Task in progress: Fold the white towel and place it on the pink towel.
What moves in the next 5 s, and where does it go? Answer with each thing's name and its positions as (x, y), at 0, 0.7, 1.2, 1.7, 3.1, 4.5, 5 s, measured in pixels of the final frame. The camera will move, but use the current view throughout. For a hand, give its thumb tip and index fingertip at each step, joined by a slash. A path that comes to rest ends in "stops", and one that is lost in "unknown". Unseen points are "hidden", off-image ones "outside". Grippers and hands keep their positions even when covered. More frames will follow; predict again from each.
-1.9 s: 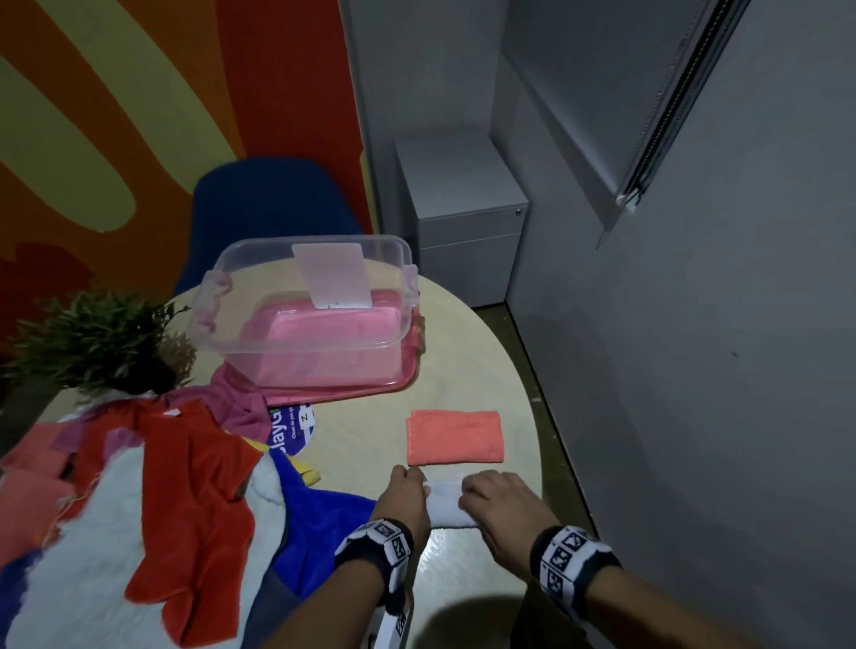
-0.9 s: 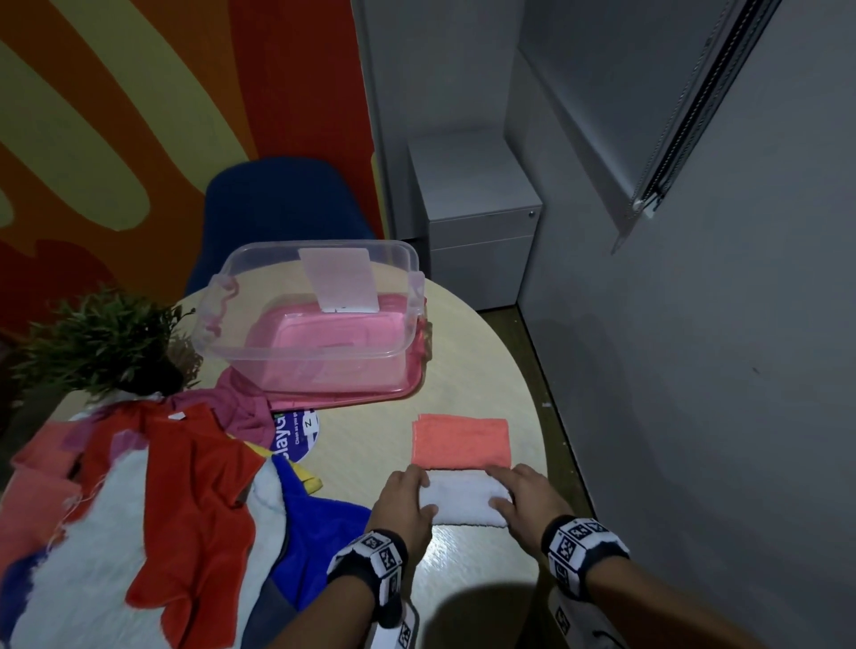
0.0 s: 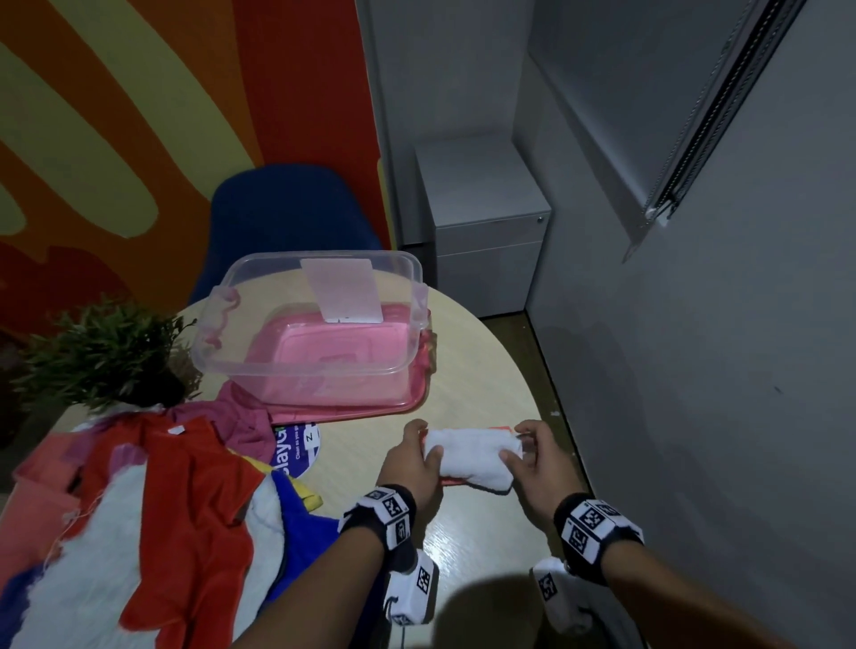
small white towel: (472, 455) (467, 494) (473, 492) (483, 522) (462, 569) (450, 608) (450, 608)
folded pink towel: (461, 480) (461, 480) (461, 480) (461, 480) (461, 480) (460, 531) (449, 528)
left hand: (435, 445)/(424, 424) (424, 478)/(430, 464) (430, 492)/(442, 462) (444, 508)/(457, 470) (429, 554)/(426, 538) (425, 511)/(431, 496) (420, 510)/(415, 515)
right hand: (507, 452)/(514, 429) (482, 507)/(489, 455) (507, 501)/(492, 481) (516, 533)/(509, 512) (496, 565)/(484, 532) (497, 521)/(498, 502) (503, 511)/(509, 508)

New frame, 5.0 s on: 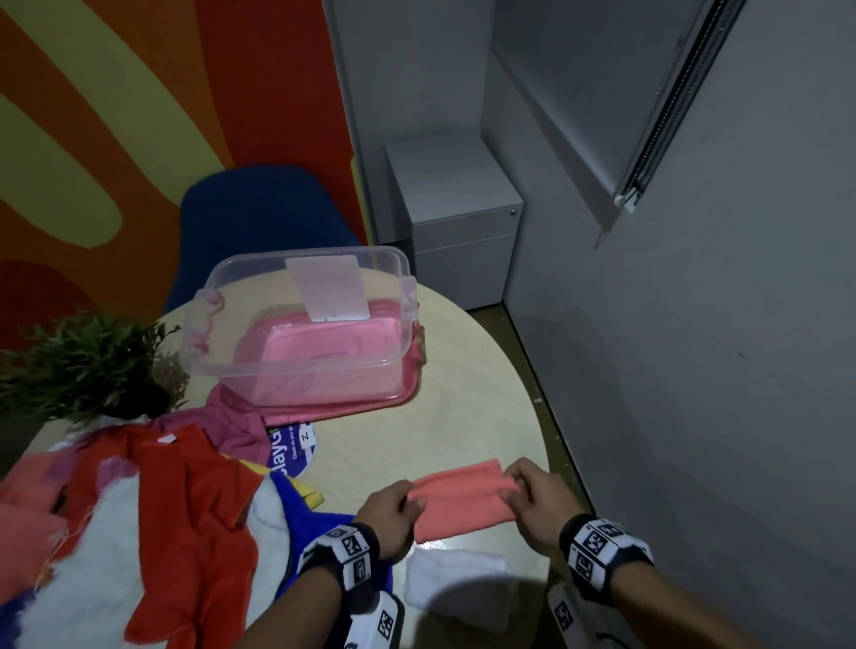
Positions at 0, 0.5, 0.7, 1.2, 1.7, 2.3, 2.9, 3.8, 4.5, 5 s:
small white towel: (459, 585) (459, 585) (459, 585) (459, 587) (452, 611) (451, 600) (458, 526) (448, 495) (441, 485) (446, 490)
left hand: (423, 496)/(417, 501) (416, 476)/(412, 476) (419, 470)/(405, 473) (420, 555)/(407, 545) (413, 586)/(408, 589) (411, 568)/(409, 565) (412, 513)/(417, 509) (404, 514)/(418, 460) (417, 474)/(405, 433) (426, 516)/(413, 455)
right hand: (503, 489)/(508, 485) (487, 468)/(491, 462) (489, 471)/(490, 464) (486, 614)/(492, 546) (481, 588)/(488, 585) (467, 572)/(466, 561) (486, 498)/(486, 482) (497, 495)/(462, 452) (476, 490)/(465, 438) (490, 485)/(482, 440)

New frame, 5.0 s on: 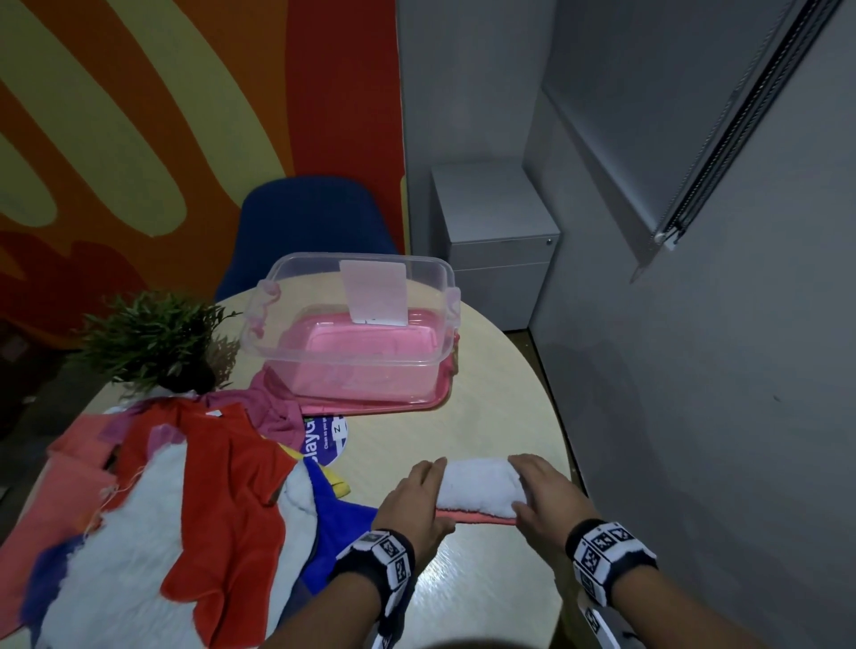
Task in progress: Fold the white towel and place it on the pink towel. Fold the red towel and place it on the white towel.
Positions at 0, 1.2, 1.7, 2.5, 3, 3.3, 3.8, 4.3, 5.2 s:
small white towel: (480, 487) (392, 591) stops
red towel: (231, 515) (242, 512) (263, 540) (265, 463) (246, 530) (232, 567) (285, 599) (297, 603) (300, 594)
left hand: (451, 517)/(443, 456) (205, 579)/(221, 549) (207, 524)/(231, 513) (108, 468)/(128, 444) outside outside/(7, 493) (125, 581)/(130, 582) outside (180, 599)/(189, 557)
right hand: (516, 495)/(511, 450) (391, 543)/(389, 526) (203, 574)/(214, 506) (341, 467)/(302, 461) (332, 462)/(330, 447) (337, 446)/(334, 443) (387, 549)/(371, 556) (414, 645)/outside (378, 575)/(350, 550)

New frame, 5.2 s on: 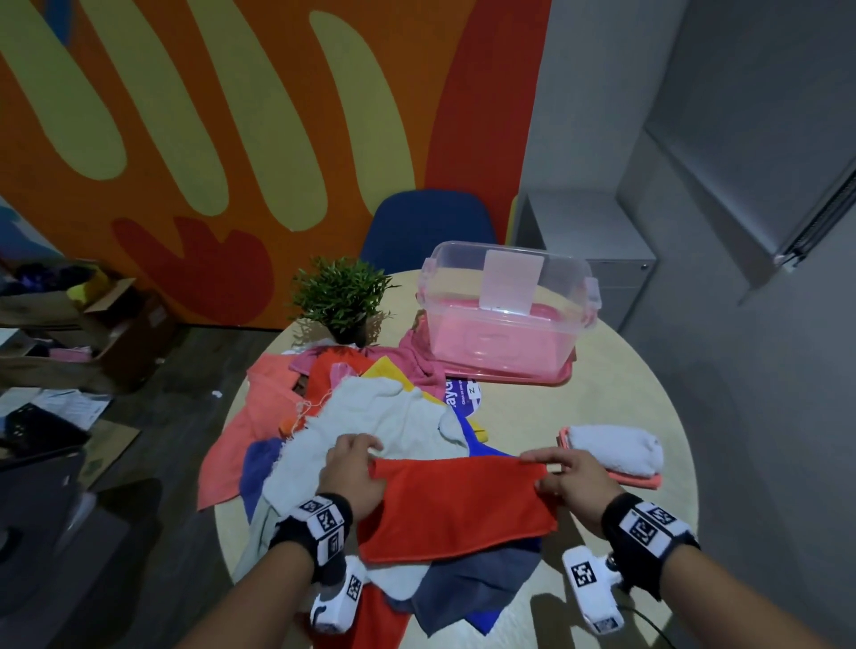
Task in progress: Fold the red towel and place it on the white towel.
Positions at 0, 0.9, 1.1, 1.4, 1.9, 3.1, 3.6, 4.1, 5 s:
red towel: (457, 507) (477, 404) (478, 394) (489, 461) (478, 443) (460, 494) (559, 459) (690, 516) (636, 529)
left hand: (380, 481)/(384, 453) (429, 356)/(434, 340) (424, 345)/(429, 340) (424, 334)/(427, 329) (419, 411)/(421, 412) (434, 491)/(419, 485) (485, 444)/(486, 431) (585, 514)/(583, 496) (496, 520)/(484, 507)
right hand: (541, 489)/(520, 464) (533, 368)/(534, 357) (533, 352)/(528, 342) (540, 338)/(538, 338) (523, 413)/(527, 417) (485, 494)/(493, 498) (561, 488)/(568, 462) (665, 549)/(672, 514) (627, 556)/(625, 536)

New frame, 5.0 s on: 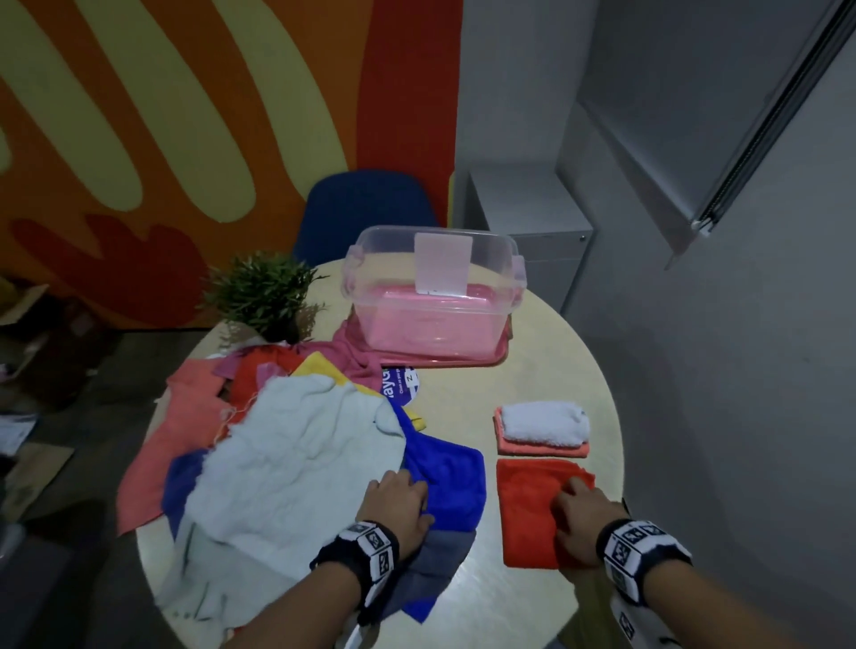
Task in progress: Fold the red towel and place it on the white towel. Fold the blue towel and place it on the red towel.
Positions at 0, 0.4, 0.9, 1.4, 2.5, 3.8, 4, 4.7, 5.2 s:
bright blue towel: (445, 475) (445, 475) (430, 490) (416, 469) (410, 477) (388, 416) (379, 419) (387, 401) (420, 437)
left hand: (430, 508)/(419, 496) (420, 529)/(409, 512) (417, 534)/(408, 513) (403, 530)/(397, 487) (385, 427)/(390, 428) (362, 354)/(373, 360) (365, 341)/(373, 344) (295, 324)/(304, 313) (378, 452)/(375, 446)
right hand: (556, 526)/(556, 506) (485, 521)/(476, 492) (465, 510)/(460, 509) (443, 443)/(441, 445) (412, 455)/(407, 420) (368, 401)/(387, 352) (410, 353)/(403, 350) (432, 370)/(419, 343) (434, 369)/(397, 368)

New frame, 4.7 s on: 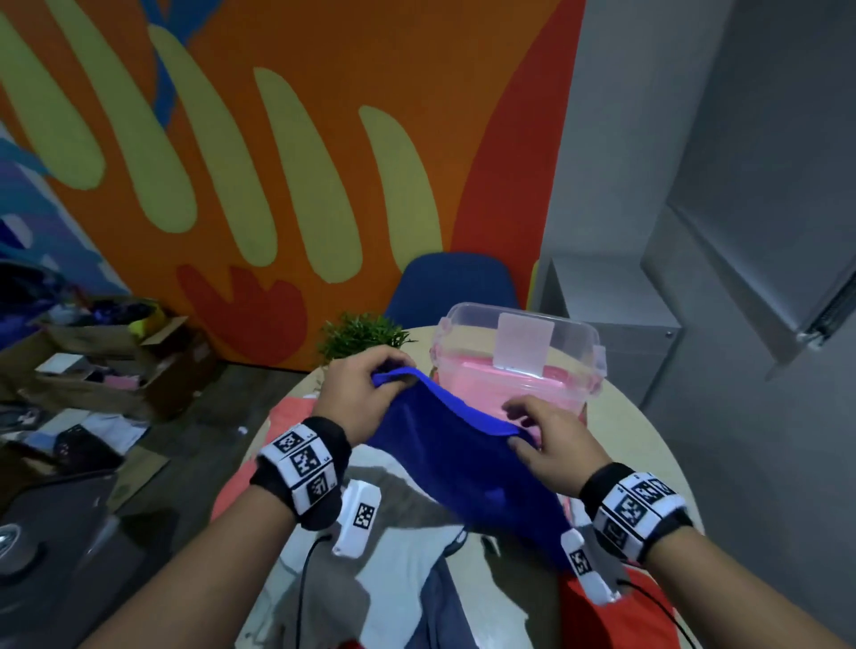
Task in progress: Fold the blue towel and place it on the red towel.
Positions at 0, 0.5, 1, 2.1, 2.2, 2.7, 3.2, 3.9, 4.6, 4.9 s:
bright blue towel: (468, 462) (496, 502) (510, 484) (429, 545) (434, 551) (446, 537) (440, 526) (440, 519) (430, 471) (416, 441)
left hand: (404, 379)/(413, 372) (453, 509)/(451, 502) (467, 484)/(466, 433) (355, 536)/(355, 566) (358, 538)/(359, 563) (388, 457)/(382, 466) (407, 464)/(414, 440) (405, 453)/(400, 441) (376, 408)/(348, 418) (353, 403)/(352, 400)
right hand: (511, 440)/(501, 413) (516, 438)/(484, 432) (514, 395)/(528, 401) (517, 543)/(512, 560) (516, 550)/(505, 562) (524, 501)/(525, 507) (502, 478)/(493, 462) (498, 484)/(510, 487) (532, 435)/(517, 431) (531, 427)/(519, 419)

